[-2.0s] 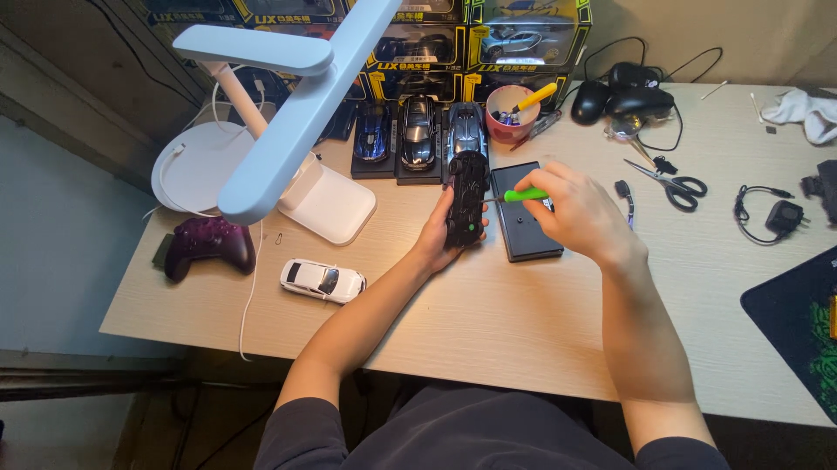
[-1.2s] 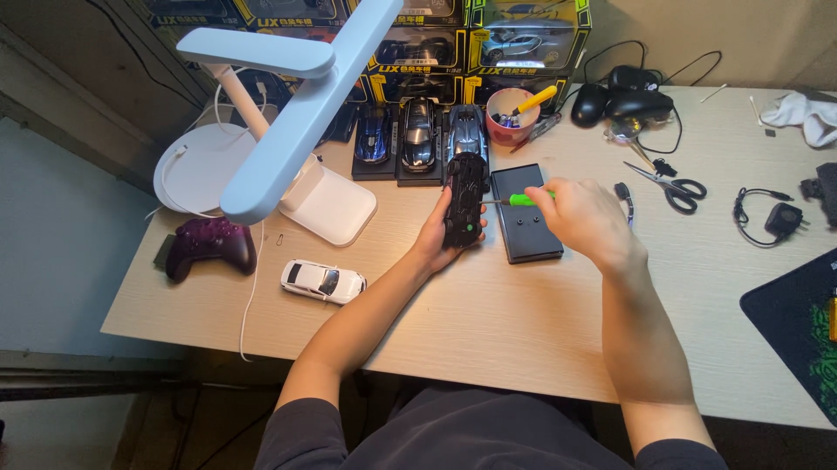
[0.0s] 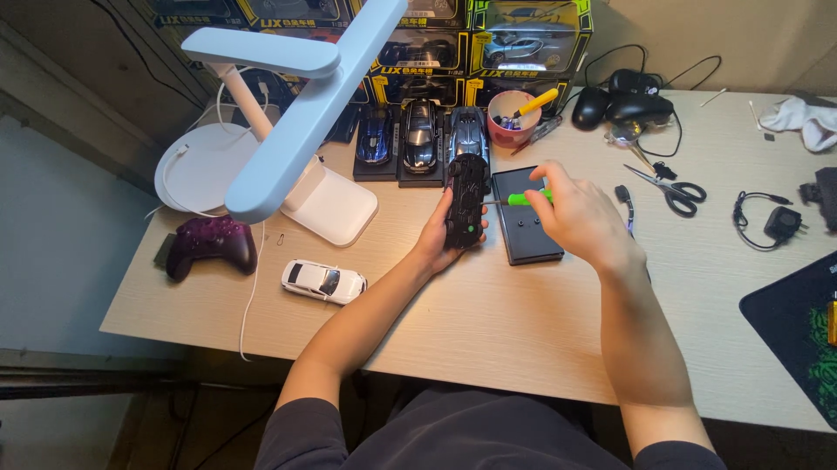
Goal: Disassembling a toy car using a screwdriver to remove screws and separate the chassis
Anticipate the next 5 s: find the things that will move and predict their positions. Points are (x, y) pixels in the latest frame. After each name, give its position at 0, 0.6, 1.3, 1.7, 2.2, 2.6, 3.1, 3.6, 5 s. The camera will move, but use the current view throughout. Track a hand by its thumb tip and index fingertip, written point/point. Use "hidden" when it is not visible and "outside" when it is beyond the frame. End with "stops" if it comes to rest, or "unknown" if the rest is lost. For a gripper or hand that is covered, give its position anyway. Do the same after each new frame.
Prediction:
purple toy car with black chassis: (466, 202) (459, 197) (470, 195) (468, 196) (464, 191) (457, 190) (460, 200) (444, 191) (458, 196)
green-handled screwdriver: (517, 200) (583, 111) (487, 218) (493, 201) (495, 194) (494, 195) (497, 189) (506, 193) (501, 208)
left hand: (450, 188)/(480, 200) (444, 183)/(462, 187) (479, 216)/(443, 167) (478, 215)/(448, 181) (471, 208)/(446, 175) (462, 201)/(446, 175) (454, 187)/(464, 191) (428, 175)/(457, 190) (454, 190)/(452, 175)
right hand: (534, 193)/(538, 181) (577, 141)/(579, 125) (482, 202)/(476, 194) (471, 212)/(470, 198) (471, 200)/(470, 195) (463, 205)/(476, 204) (460, 205)/(478, 204) (513, 199)/(516, 208) (513, 207)/(504, 219)

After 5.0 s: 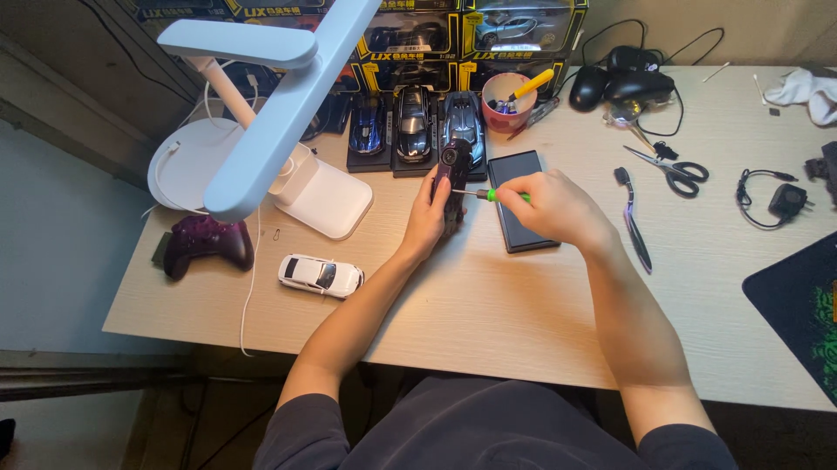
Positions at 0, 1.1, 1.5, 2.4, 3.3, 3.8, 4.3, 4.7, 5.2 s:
purple toy car with black chassis: (452, 184) (455, 190) (468, 203) stops
left hand: (447, 177)/(446, 163) (437, 175)/(458, 175) (453, 185)/(483, 198) stops
right hand: (507, 193)/(499, 205) (491, 172)/(506, 165) (504, 185)/(509, 162) (507, 171)/(521, 178) (510, 171)/(513, 179) (511, 194)/(520, 170) (514, 171)/(529, 160) (508, 174)/(523, 160) (510, 192)/(521, 167)

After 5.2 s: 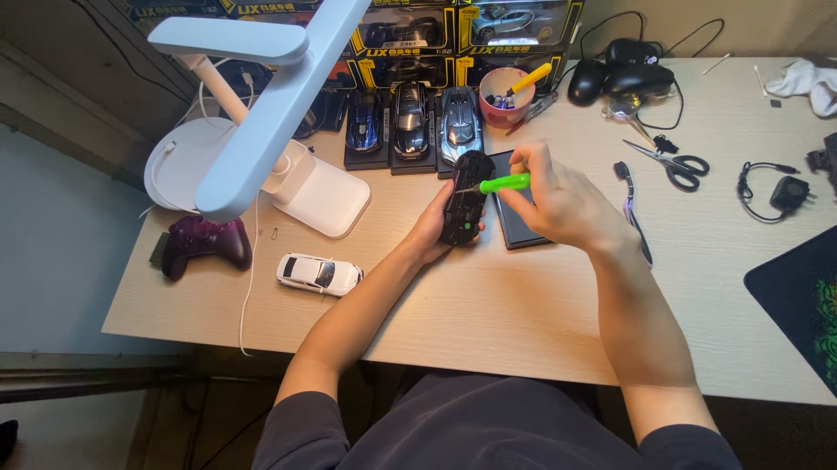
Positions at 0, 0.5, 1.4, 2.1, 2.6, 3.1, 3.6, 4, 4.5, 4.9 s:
purple toy car with black chassis: (466, 198) (470, 201) (468, 200) (466, 197) (462, 192) (464, 193) (457, 206) (454, 220) (457, 230) (454, 229)
green-handled screwdriver: (493, 185) (497, 187) (496, 183) (514, 154) (521, 150) (522, 151) (515, 174) (516, 196) (522, 213) (516, 222)
left hand: (451, 179)/(483, 195) (458, 182)/(481, 192) (458, 183)/(475, 185) (450, 178)/(478, 191) (443, 176)/(481, 190) (447, 181)/(478, 180) (449, 181)/(459, 163) (445, 178)/(468, 170) (468, 197)/(479, 182) (463, 193)/(477, 180)
right hand: (509, 189)/(520, 163) (509, 170)/(521, 155) (509, 194)/(517, 153) (537, 148)/(535, 148) (544, 144)/(543, 145) (546, 146)/(545, 147) (540, 165)/(555, 201) (521, 196)/(519, 217) (521, 220)/(520, 217) (512, 212)/(502, 229)

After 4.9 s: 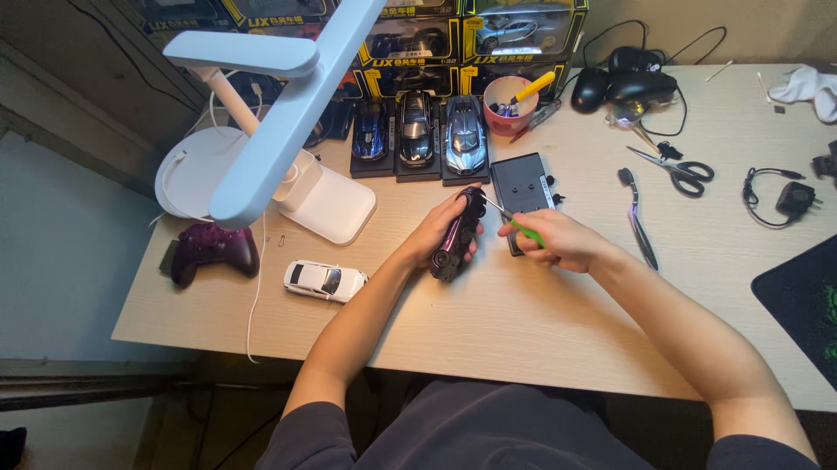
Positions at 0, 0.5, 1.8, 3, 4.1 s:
green-handled screwdriver: (519, 227) (521, 215) (524, 211) stops
right hand: (515, 216)/(505, 233) (518, 218)/(519, 206) (530, 213)/(530, 213) (541, 209)/(542, 234) (548, 198)/(550, 242)

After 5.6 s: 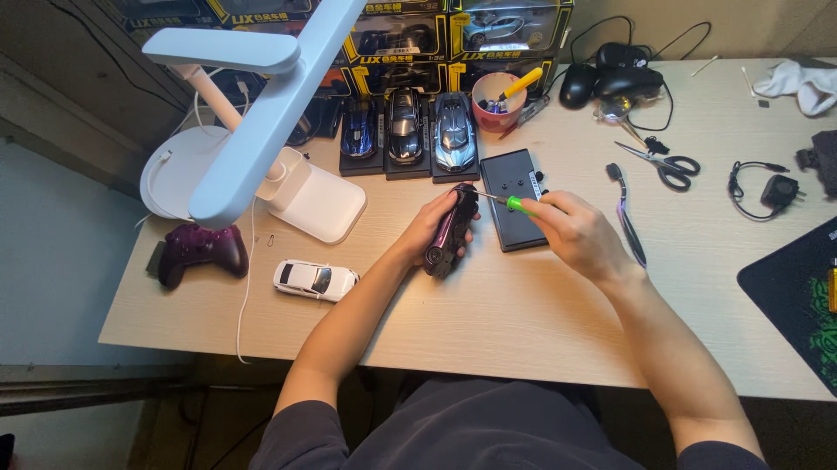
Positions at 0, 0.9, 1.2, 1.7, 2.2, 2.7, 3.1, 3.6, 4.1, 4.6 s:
purple toy car with black chassis: (451, 230) (451, 231) (451, 230) (456, 235) (479, 235) (481, 229) (480, 227) (464, 227) (454, 220) (447, 217)
green-handled screwdriver: (515, 202) (519, 206) (517, 208) (534, 177) (537, 223) (544, 219) (547, 216) (556, 205) (571, 200) (541, 215)
left hand: (458, 193)/(471, 184) (459, 195)/(472, 186) (457, 194)/(472, 184) (466, 206)/(479, 188) (499, 261)/(500, 209) (497, 256)/(485, 203) (494, 252)/(481, 204) (482, 228)/(470, 198) (475, 210)/(465, 191) (462, 196)/(457, 190)
right hand: (533, 212)/(523, 204) (533, 214)/(528, 206) (525, 216)/(521, 204) (542, 205)/(532, 189) (492, 246)/(521, 231) (494, 243)/(527, 228) (492, 245)/(531, 231) (513, 217)/(533, 216) (520, 219)/(545, 211) (501, 241)/(524, 229)

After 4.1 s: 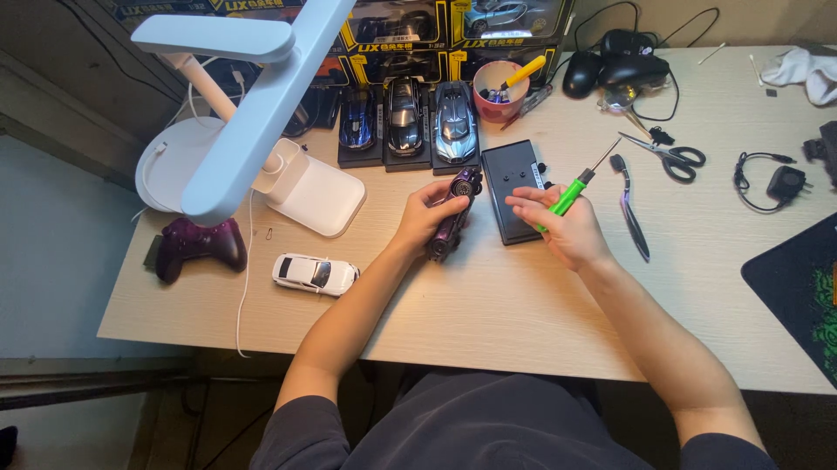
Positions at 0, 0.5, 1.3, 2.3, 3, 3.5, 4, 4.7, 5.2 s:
purple toy car with black chassis: (454, 213) (447, 209) (445, 209) (444, 209) (444, 210) (444, 210) (443, 210) (437, 197) (439, 206)
green-handled screwdriver: (573, 192) (542, 208) (508, 239) (514, 234) (554, 203) (552, 204) (535, 220) (588, 183) (581, 187)
left hand: (475, 202)/(466, 183) (462, 188)/(457, 182) (461, 187)/(455, 182) (457, 185)/(452, 184) (458, 184)/(454, 185) (457, 184)/(453, 186) (457, 183)/(452, 186) (461, 210)/(434, 178) (456, 228)/(437, 186)
right hand: (521, 211)/(547, 204) (502, 234)/(525, 221) (486, 266)/(507, 256) (491, 251)/(508, 251) (510, 226)/(537, 220) (512, 217)/(536, 218) (493, 237)/(521, 233) (557, 195)/(575, 203) (555, 199)/(572, 207)

